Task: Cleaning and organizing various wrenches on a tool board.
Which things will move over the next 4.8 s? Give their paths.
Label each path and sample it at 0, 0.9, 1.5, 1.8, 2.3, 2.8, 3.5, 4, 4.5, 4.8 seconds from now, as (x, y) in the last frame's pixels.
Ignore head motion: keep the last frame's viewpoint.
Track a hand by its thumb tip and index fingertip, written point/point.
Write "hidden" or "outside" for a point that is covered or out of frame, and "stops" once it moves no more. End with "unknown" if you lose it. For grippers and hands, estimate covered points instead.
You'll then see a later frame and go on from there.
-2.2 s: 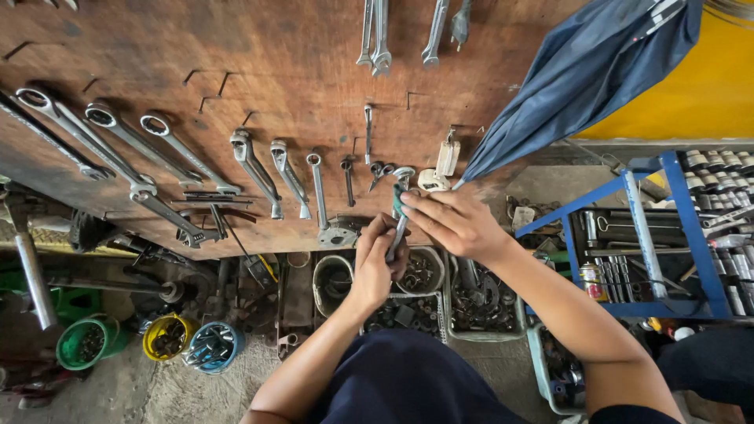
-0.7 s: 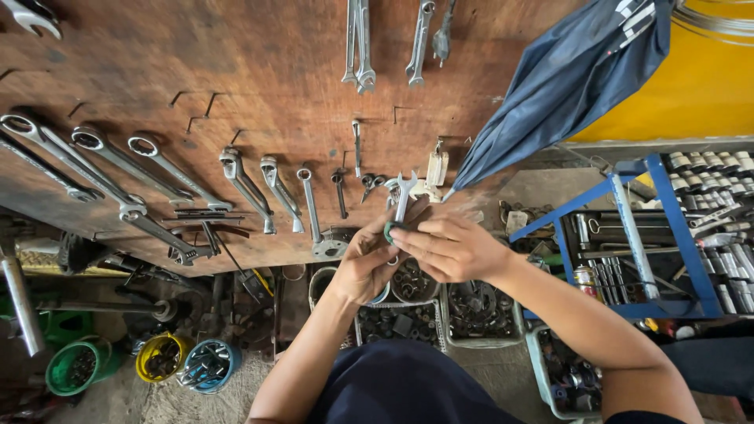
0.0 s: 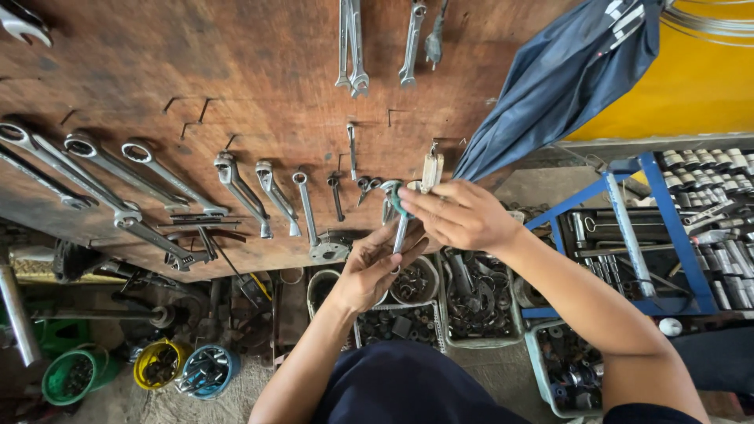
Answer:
green cleaning cloth: (397, 200) (373, 210) (316, 218) (285, 213) (299, 211) (324, 189) (381, 212) (357, 244) (367, 233) (367, 235)
silver combination wrench: (401, 230) (377, 242) (331, 241) (306, 240) (313, 232) (338, 220) (347, 220) (338, 208) (345, 205) (345, 206)
left hand: (400, 259)/(406, 214) (381, 264)/(388, 222) (334, 267)/(338, 231) (310, 269)/(309, 231) (316, 259)/(313, 223) (345, 253)/(339, 215) (327, 228)/(328, 225) (334, 207)/(338, 194) (342, 208)/(344, 192) (344, 210)/(344, 192)
right hand: (419, 212)/(403, 201) (393, 221)/(376, 212) (336, 230)/(321, 224) (310, 226)/(291, 215) (322, 220)/(301, 210) (343, 205)/(333, 187) (388, 223)/(381, 206) (355, 256)/(345, 237) (367, 242)/(366, 230) (372, 250)/(365, 235)

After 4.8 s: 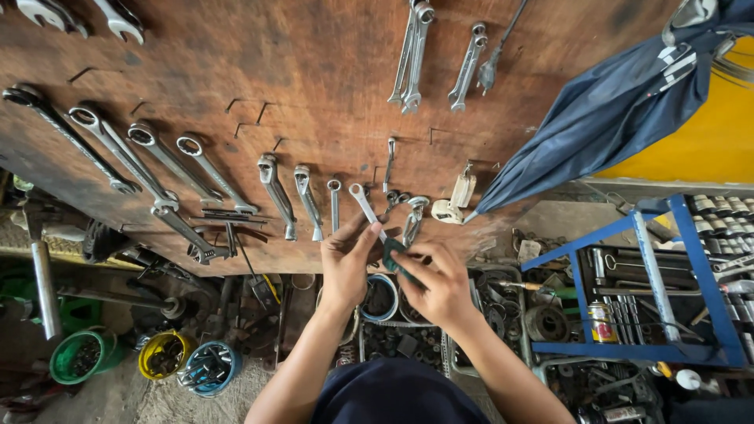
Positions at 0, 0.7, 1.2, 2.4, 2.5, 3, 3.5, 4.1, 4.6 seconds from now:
green cleaning cloth: (396, 256) (409, 231) (426, 225) (425, 225) (428, 221) (453, 194) (454, 115) (451, 72) (465, 80)
silver combination wrench: (376, 224) (409, 247) (416, 241) (426, 242) (427, 242) (393, 169) (443, 110) (438, 71) (452, 75)
left hand: (375, 228)/(376, 210) (411, 272)/(414, 246) (411, 267)/(416, 247) (424, 266)/(434, 261) (424, 265)/(432, 269) (393, 191)/(403, 197) (420, 141)/(433, 132) (420, 106)/(409, 84) (420, 110)/(418, 95)
right hand: (398, 270)/(395, 255) (413, 242)/(411, 225) (427, 234)/(433, 221) (431, 229)/(433, 211) (434, 222)/(436, 206) (448, 192)/(453, 175) (448, 112)/(453, 89) (439, 67)/(444, 47) (458, 75)/(461, 53)

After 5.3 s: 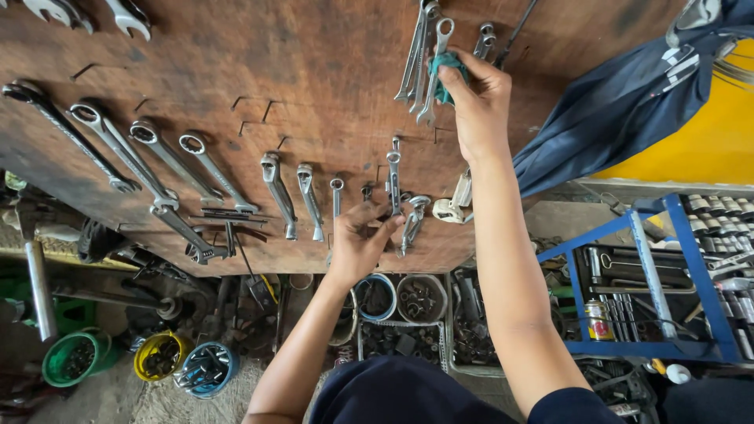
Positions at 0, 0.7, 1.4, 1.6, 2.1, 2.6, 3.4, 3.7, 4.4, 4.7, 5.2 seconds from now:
green cleaning cloth: (447, 74) (444, 71) (443, 72) (441, 136) (422, 216) (440, 208) (448, 203) (461, 198) (448, 207) (430, 228) (440, 233)
silver combination wrench: (395, 194) (398, 201) (402, 201) (399, 195) (430, 202) (440, 213) (448, 219) (449, 219) (436, 226) (435, 225) (446, 223)
left hand: (400, 220)/(401, 210) (402, 232)/(403, 216) (404, 236)/(405, 219) (401, 233)/(404, 220) (420, 242)/(425, 229) (431, 244)/(438, 234) (440, 244)/(448, 234) (433, 247)/(443, 235) (422, 257)/(428, 252) (431, 258)/(441, 265) (431, 256)/(443, 263)
right hand: (440, 69)/(440, 52) (437, 65)/(436, 47) (441, 62)/(439, 50) (436, 138)/(443, 116) (425, 226)/(424, 210) (446, 207)/(454, 195) (455, 208)/(452, 191) (465, 201)/(465, 179) (446, 211)/(440, 192) (434, 223)/(427, 210) (441, 234)/(433, 216)

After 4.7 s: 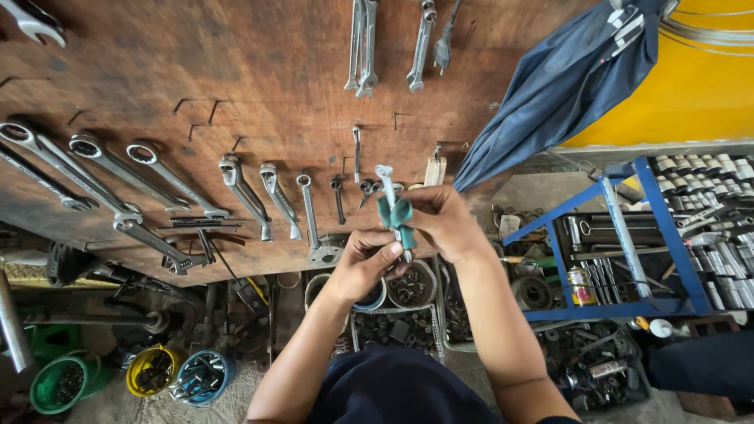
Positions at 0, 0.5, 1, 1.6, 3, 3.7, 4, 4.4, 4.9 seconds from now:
green cleaning cloth: (397, 217) (406, 220) (391, 223) (393, 219) (457, 162) (412, 160) (391, 188) (385, 192) (389, 177)
silver combination wrench: (396, 213) (407, 209) (390, 210) (393, 199) (425, 195) (407, 196) (398, 188) (392, 190) (392, 188)
left hand: (400, 247)/(412, 252) (401, 244)/(414, 250) (390, 188)/(399, 188) (400, 171)/(407, 163) (407, 221)/(418, 217) (409, 225)/(420, 226) (401, 223)/(413, 230) (393, 219)/(407, 224) (389, 203)/(398, 205)
right hand: (400, 211)/(392, 198) (406, 222)/(398, 204) (392, 226)/(386, 211) (401, 227)/(398, 210) (457, 170)/(463, 149) (415, 177)/(412, 160) (397, 200)/(388, 193) (392, 201)/(384, 197) (391, 179)/(386, 175)

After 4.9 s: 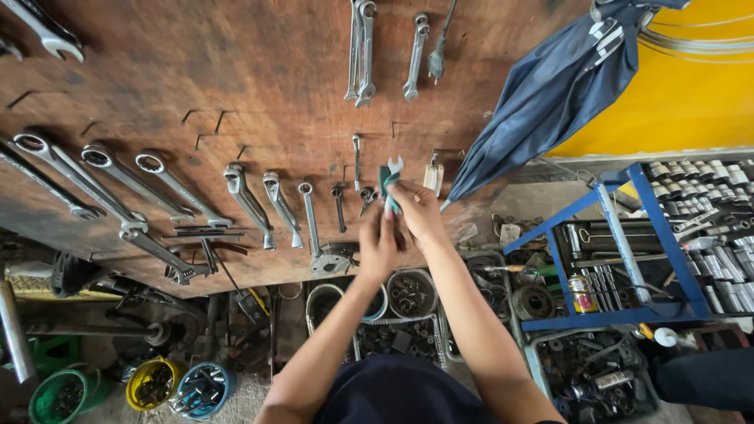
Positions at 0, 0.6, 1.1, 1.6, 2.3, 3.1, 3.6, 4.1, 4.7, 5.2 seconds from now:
green cleaning cloth: (389, 186) (386, 194) (375, 194) (403, 203) (400, 218) (413, 64) (432, 62) (427, 54) (412, 41) (423, 51)
silver combination wrench: (368, 54) (368, 54) (368, 54) (368, 54) (368, 54) (383, 51) (398, 61) (392, 58) (378, 45) (378, 42)
silver combination wrench: (391, 197) (387, 206) (381, 195) (382, 192) (391, 188) (372, 137) (366, 105) (385, 53) (376, 50) (377, 47)
left hand: (389, 211)/(398, 213) (389, 224)/(398, 228) (379, 209)/(390, 211) (369, 197)/(370, 205) (396, 167)/(393, 174) (376, 114)/(380, 109) (370, 82)/(374, 75) (389, 28)/(390, 17) (373, 27)/(383, 21) (388, 28)/(388, 25)
right hand: (391, 188)/(385, 184) (390, 198)/(382, 196) (381, 204)/(377, 197) (403, 208)/(402, 206) (403, 228)/(395, 210) (378, 53)/(393, 41) (398, 63)/(404, 74) (393, 57)/(399, 63) (381, 46)/(388, 59) (390, 43)/(389, 46)

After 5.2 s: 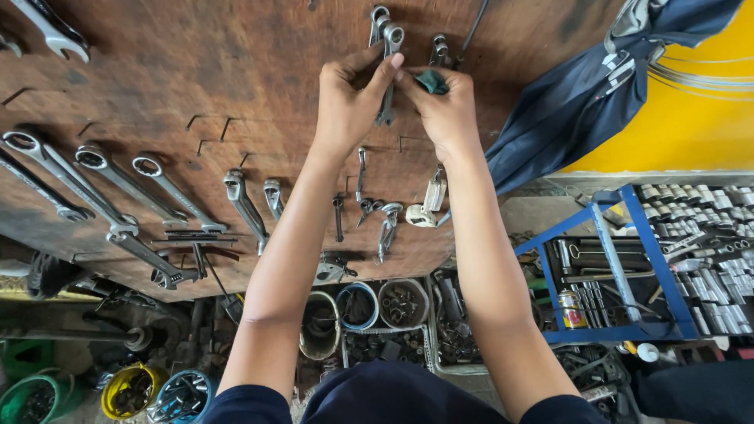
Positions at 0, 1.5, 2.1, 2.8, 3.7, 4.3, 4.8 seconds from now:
green cleaning cloth: (431, 82) (420, 91) (505, 140) (498, 163) (470, 187) (396, 228) (376, 228)
silver combination wrench: (389, 74) (363, 144) (401, 96) (393, 90) (375, 90) stops
silver combination wrench: (385, 77) (362, 145) (399, 96) (390, 89) (379, 88) hidden hidden
silver combination wrench: hidden (390, 82) (467, 130) (463, 155) (436, 185) (382, 239) (390, 234)
left hand: (399, 60)/(398, 57) (364, 133)/(372, 117) (406, 76)/(405, 63) (399, 72)/(401, 66) (373, 146)/(371, 130) (383, 255)/(395, 259) (384, 250)/(394, 262)
right hand: (399, 74)/(398, 76) (385, 85)/(386, 85) (469, 125)/(473, 123) (463, 154)/(465, 153) (439, 183)/(439, 181) (383, 234)/(385, 208) (399, 238)/(386, 230)

